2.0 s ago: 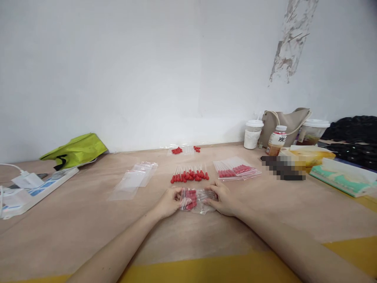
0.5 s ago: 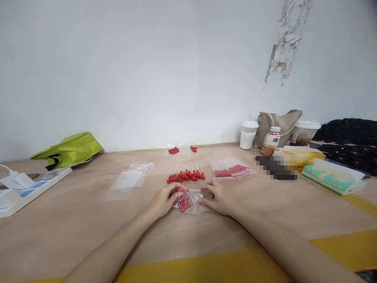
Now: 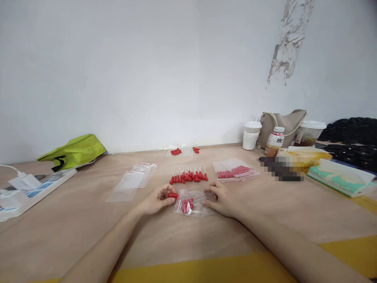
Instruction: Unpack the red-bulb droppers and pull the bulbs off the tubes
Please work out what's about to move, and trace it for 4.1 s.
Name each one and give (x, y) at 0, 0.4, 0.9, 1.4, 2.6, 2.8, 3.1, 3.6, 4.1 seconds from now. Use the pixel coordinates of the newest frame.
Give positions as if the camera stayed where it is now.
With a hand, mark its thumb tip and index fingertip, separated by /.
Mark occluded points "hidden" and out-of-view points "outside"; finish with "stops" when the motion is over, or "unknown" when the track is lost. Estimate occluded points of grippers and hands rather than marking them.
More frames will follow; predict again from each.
bunch of red-bulb droppers: (176, 196) (136, 170) (174, 176) (172, 178) stops
bunch of red-bulb droppers: (190, 205) (190, 205) (190, 205) (190, 205) (190, 205) (190, 205) (190, 205) (190, 205) (176, 200)
left hand: (175, 198)/(174, 195) (141, 171)/(139, 169) (174, 177)/(178, 174) (180, 183)/(179, 175) (176, 184)/(172, 174) (171, 185)/(170, 183) (184, 206)/(191, 201) (188, 208)/(195, 202) (172, 205)/(176, 199)

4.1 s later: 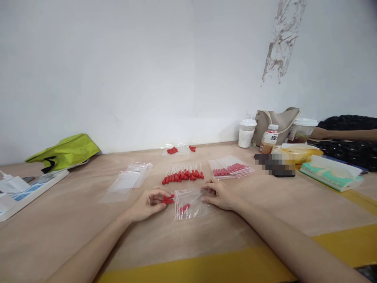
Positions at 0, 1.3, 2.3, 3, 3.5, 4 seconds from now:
bunch of red-bulb droppers: (171, 200) hidden (166, 177) (166, 179) (166, 179) hidden
red-bulb dropper: (188, 206) (188, 206) (188, 206) (189, 206) (137, 167) (161, 181)

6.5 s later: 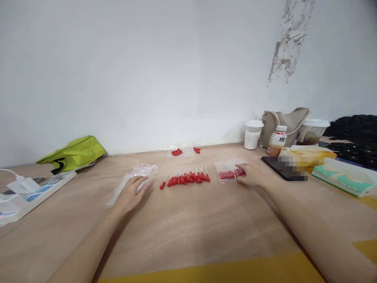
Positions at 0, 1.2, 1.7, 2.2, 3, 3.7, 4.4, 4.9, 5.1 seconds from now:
clear zip bag: (231, 171) (192, 219) (187, 218) (186, 223) (181, 225) (181, 222) (187, 212) stops
bunch of red-bulb droppers: hidden hidden hidden hidden hidden hidden (193, 204) (194, 204) (203, 197)
left hand: (149, 186)/(149, 179) (185, 203)/(187, 195) (189, 208)/(195, 198) (198, 206)/(201, 208) (196, 205)/(196, 208) (193, 199)/(197, 201) (187, 219)/(190, 193) (187, 220)/(192, 196) (186, 219)/(191, 198)
right hand: (238, 177)/(236, 166) (202, 196)/(201, 189) (202, 211)/(205, 195) (200, 212)/(206, 198) (200, 208)/(203, 212) (206, 212)/(200, 215) (196, 208)/(198, 200) (196, 209)/(197, 203) (205, 198)/(207, 194)

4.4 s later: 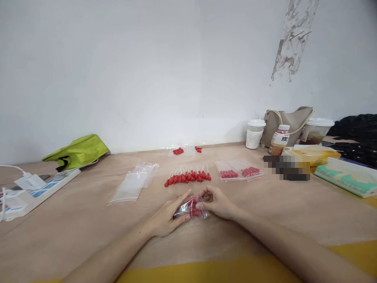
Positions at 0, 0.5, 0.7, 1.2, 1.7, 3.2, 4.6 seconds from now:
bunch of red-bulb droppers: (194, 202) (196, 201) (204, 195) (206, 195) (222, 163) (215, 174) (215, 174)
bunch of red-bulb droppers: hidden hidden (191, 211) (192, 210) (191, 210) (194, 208) (226, 186)
left hand: (188, 216)/(192, 191) (188, 217)/(193, 194) (187, 216)/(192, 196) (187, 215)/(192, 198) (186, 216)/(192, 199) (187, 216)/(193, 201) (178, 221)/(186, 207)
right hand: (197, 206)/(199, 198) (197, 207)/(199, 201) (206, 196)/(208, 193) (213, 191)/(215, 187) (219, 164)/(223, 163) (202, 209)/(199, 204) (230, 188)/(229, 185)

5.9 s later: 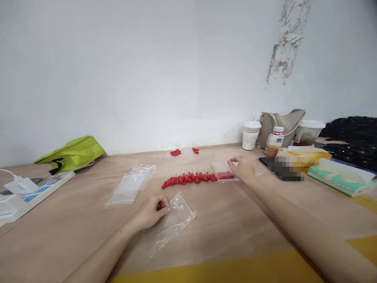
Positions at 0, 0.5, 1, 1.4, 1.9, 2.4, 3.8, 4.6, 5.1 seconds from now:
clear zip bag: (172, 222) (128, 192) (130, 190) (125, 193) stops
clear zip bag: hidden hidden (252, 170) (247, 199) (196, 203) (194, 202) (198, 219) (196, 208) (191, 205)
bunch of red-bulb droppers: hidden hidden hidden hidden (196, 205) (194, 205) (193, 216) (188, 206) (185, 209)
left hand: (172, 208)/(167, 210) (125, 185)/(117, 185) (130, 183)/(126, 181) (169, 204)/(170, 202) (187, 194)/(186, 197) (191, 204)/(187, 201) (187, 203)/(184, 201) (187, 197)/(181, 199) (176, 205)/(176, 203)

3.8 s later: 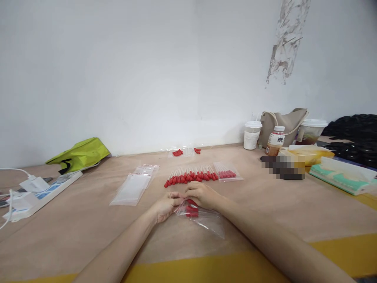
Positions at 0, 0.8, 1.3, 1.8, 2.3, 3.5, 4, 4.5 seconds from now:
clear zip bag: (199, 215) (198, 205) (193, 202) (193, 204) (194, 204) (196, 200) stops
bunch of red-bulb droppers: (194, 213) (189, 203) (187, 206) (185, 202) (186, 201) (170, 201) (136, 174) (164, 178)
left hand: (188, 201)/(186, 199) (188, 195)/(182, 197) (178, 203)/(179, 201) (186, 209)/(178, 201) (185, 205)/(179, 203) (171, 204)/(167, 201) (138, 176)/(132, 175) (168, 178)/(166, 177)
right hand: (186, 196)/(183, 199) (194, 189)/(192, 189) (204, 205)/(205, 198) (205, 203)/(206, 200) (205, 203)/(206, 199) (211, 195)/(214, 195) stops

